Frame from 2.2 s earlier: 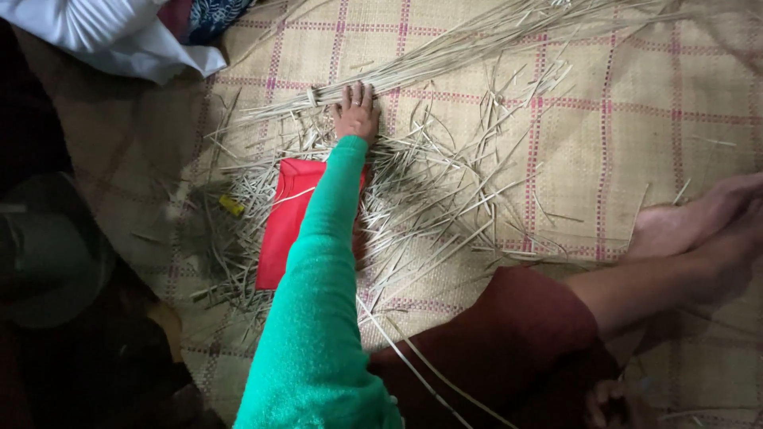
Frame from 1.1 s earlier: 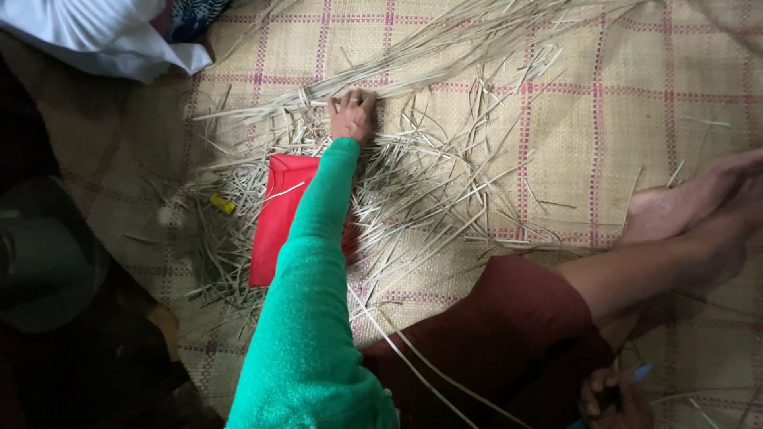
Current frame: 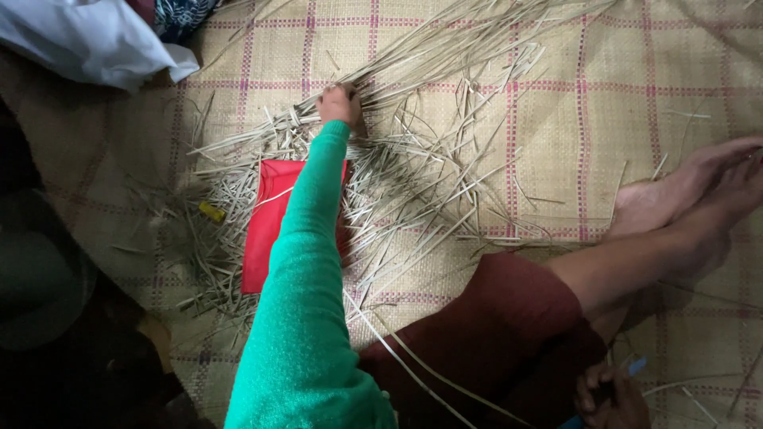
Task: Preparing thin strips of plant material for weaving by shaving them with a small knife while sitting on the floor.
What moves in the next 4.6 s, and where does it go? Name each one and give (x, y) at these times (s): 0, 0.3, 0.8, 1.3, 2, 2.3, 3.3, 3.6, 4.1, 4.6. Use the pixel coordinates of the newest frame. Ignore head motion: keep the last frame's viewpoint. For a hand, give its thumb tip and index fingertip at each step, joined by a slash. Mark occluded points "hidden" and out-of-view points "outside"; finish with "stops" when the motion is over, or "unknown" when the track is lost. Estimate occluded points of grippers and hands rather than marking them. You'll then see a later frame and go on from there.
small knife with blue handle: (608, 391) (604, 389) (604, 389) (601, 389) (600, 400) (596, 408) (591, 408) (622, 421) outside outside
thin pale plant strip: hidden hidden hidden hidden (392, 53) outside (551, 340) (535, 340) (558, 380) (584, 395)
tied bundle of plant strips: (379, 81) (375, 80) (378, 78) (380, 81) (416, 160) stops
left hand: (356, 96)/(354, 93) (356, 97)/(365, 78) (369, 89)/(366, 84) (368, 91)/(370, 92) (394, 62)/(394, 57) outside (561, 356)/(564, 352) (545, 363)/(536, 361) (536, 380)/(549, 390) (583, 407)/(570, 400)
right hand: (625, 372)/(607, 377) (622, 369)/(605, 375) (626, 373)/(608, 377) (622, 367)/(608, 375) (628, 373)/(610, 377) (629, 378)/(609, 382) (634, 368)/(592, 382) (668, 383)/(627, 399) (685, 401)/(639, 410) (584, 402)/(555, 422)

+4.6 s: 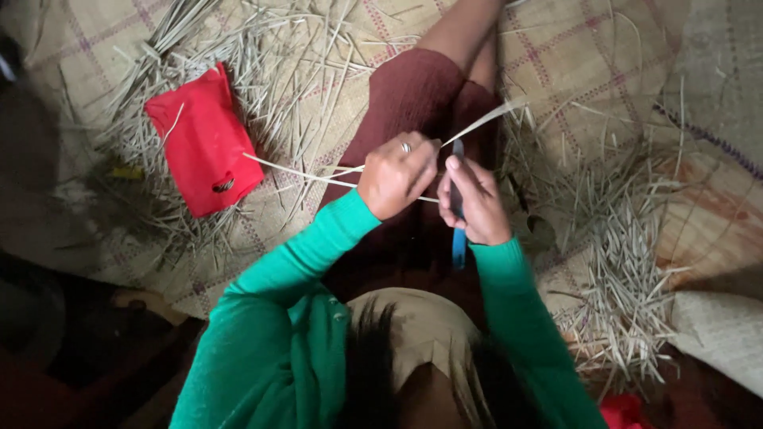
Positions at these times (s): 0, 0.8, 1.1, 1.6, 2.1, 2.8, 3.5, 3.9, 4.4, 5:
small knife with blue handle: (458, 205) (449, 203) (442, 208) (503, 213) (446, 218) (441, 221) (472, 225) (449, 217) (457, 206) (458, 221)
thin pale plant strip: (439, 147) (436, 165) (434, 168) (408, 157) (417, 171) (423, 180) (416, 178) (425, 156) (441, 158) (434, 175)
left hand: (439, 156)/(433, 159) (433, 171)/(435, 170) (433, 171)/(435, 171) (397, 157)/(402, 158) (442, 189)/(432, 189) (418, 184)/(419, 186) (392, 182)/(396, 183) (429, 163)/(432, 152) (443, 165)/(445, 156) (434, 149)/(436, 146)
right hand: (457, 158)/(447, 190) (450, 162)/(437, 200) (445, 163)/(436, 205) (538, 149)/(517, 185) (454, 169)/(441, 199) (444, 179)/(439, 214) (488, 175)/(473, 203) (439, 182)/(434, 169) (445, 177)/(444, 175) (436, 205)/(439, 205)

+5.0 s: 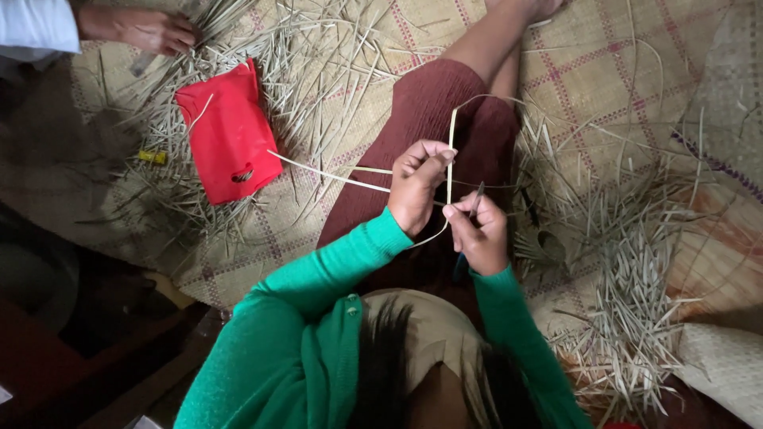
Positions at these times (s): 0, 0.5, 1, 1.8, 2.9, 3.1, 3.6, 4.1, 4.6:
small knife with blue handle: (469, 226) (500, 212) (503, 215) (493, 219) (493, 221) (499, 222) (499, 225) (529, 236) (477, 224)
thin pale plant strip: (449, 179) (470, 179) (483, 186) (484, 192) (484, 199) (480, 194) (475, 179) (491, 192) (483, 196)
left hand: (452, 154)/(454, 151) (474, 186)/(473, 182) (468, 194)/(473, 191) (479, 186)/(480, 192) (477, 200)/(476, 200) (472, 203)/(475, 195) (467, 184)/(471, 181) (485, 204)/(489, 199) (479, 207)/(487, 201)
right hand: (449, 209)/(451, 209) (502, 177)/(485, 174) (507, 179)/(505, 183) (500, 192)/(497, 198) (492, 197)/(493, 202) (506, 195)/(505, 201) (474, 203)/(463, 205) (488, 203)/(485, 187) (485, 200)/(484, 196)

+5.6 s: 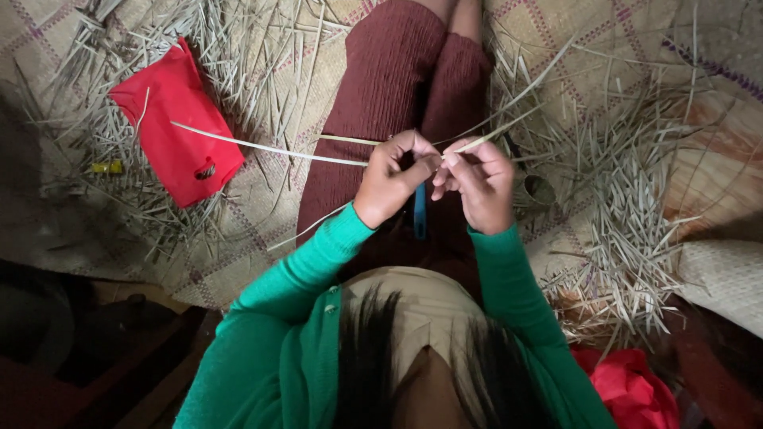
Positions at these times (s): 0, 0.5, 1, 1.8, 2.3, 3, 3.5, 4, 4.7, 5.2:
thin pale plant strip: (445, 156) (441, 158) (440, 154) (440, 164) (446, 152) (425, 132) (409, 150) (394, 141) (366, 145) (352, 140)
left hand: (439, 163)/(440, 162) (433, 164)/(436, 166) (427, 167)/(427, 171) (415, 202)/(414, 204) (396, 215)/(398, 217) (380, 187)/(384, 188) (401, 156)/(401, 132) (385, 126)/(393, 121) (343, 95)/(349, 90) (326, 71)/(332, 65)
right hand: (452, 155)/(448, 150) (460, 153)/(448, 151) (443, 153)/(445, 147) (464, 131)/(468, 126) (478, 111)/(483, 106) (481, 87)/(471, 83) (398, 154)/(404, 154) (397, 152)/(392, 158) (383, 191)/(377, 192) (379, 212)/(375, 216)

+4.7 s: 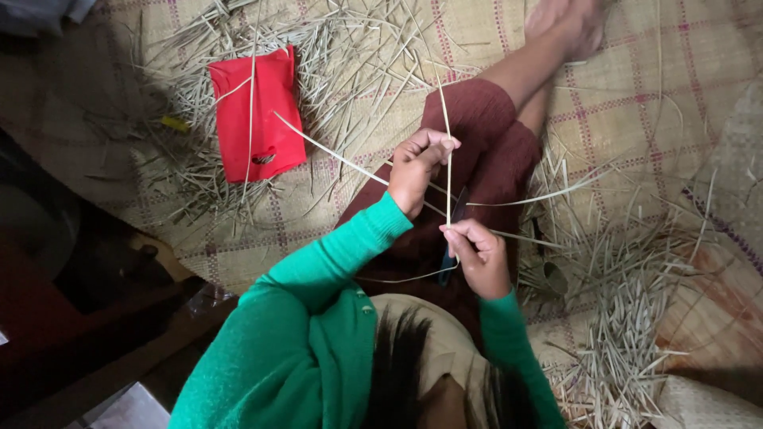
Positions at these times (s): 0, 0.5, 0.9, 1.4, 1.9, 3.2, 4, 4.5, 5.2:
thin pale plant strip: (449, 191) (439, 182) (445, 168) (505, 179) (502, 185) (501, 182) (510, 176) (509, 177) (490, 165)
left hand: (450, 145)/(456, 143) (442, 122)/(449, 119) (465, 110)/(469, 108) (503, 189)/(508, 196) (496, 196)/(500, 203) (499, 169)/(502, 170) (508, 168)/(515, 173) (504, 179)/(509, 181) (494, 146)/(498, 146)
right hand: (447, 233)/(439, 232) (435, 249)/(430, 251) (433, 250)/(430, 244) (509, 185)/(509, 177) (504, 183)/(507, 179) (501, 193)/(508, 183) (511, 182)/(498, 181) (495, 187)/(485, 190) (492, 190)/(478, 191)

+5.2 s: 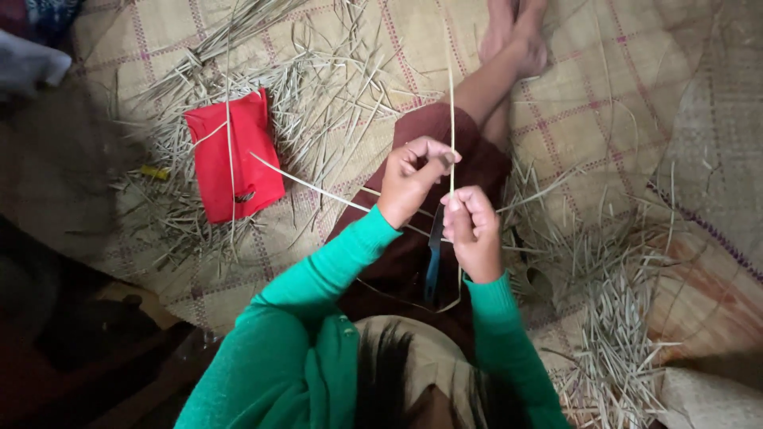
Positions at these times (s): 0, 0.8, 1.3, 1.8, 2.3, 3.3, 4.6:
thin pale plant strip: (452, 176) (433, 178) (426, 177) (430, 179) (425, 180) (463, 211) (416, 177)
left hand: (452, 159)/(456, 158) (437, 141)/(440, 139) (433, 134)/(436, 131) (437, 128)/(443, 127) (426, 119)/(431, 119) (464, 205)/(465, 201) (422, 119)/(425, 119)
right hand: (457, 199)/(444, 202) (438, 224)/(424, 228) (426, 246)/(413, 243) (428, 249)/(416, 249) (429, 256)/(416, 257) (460, 222)/(452, 222) (417, 250)/(406, 253)

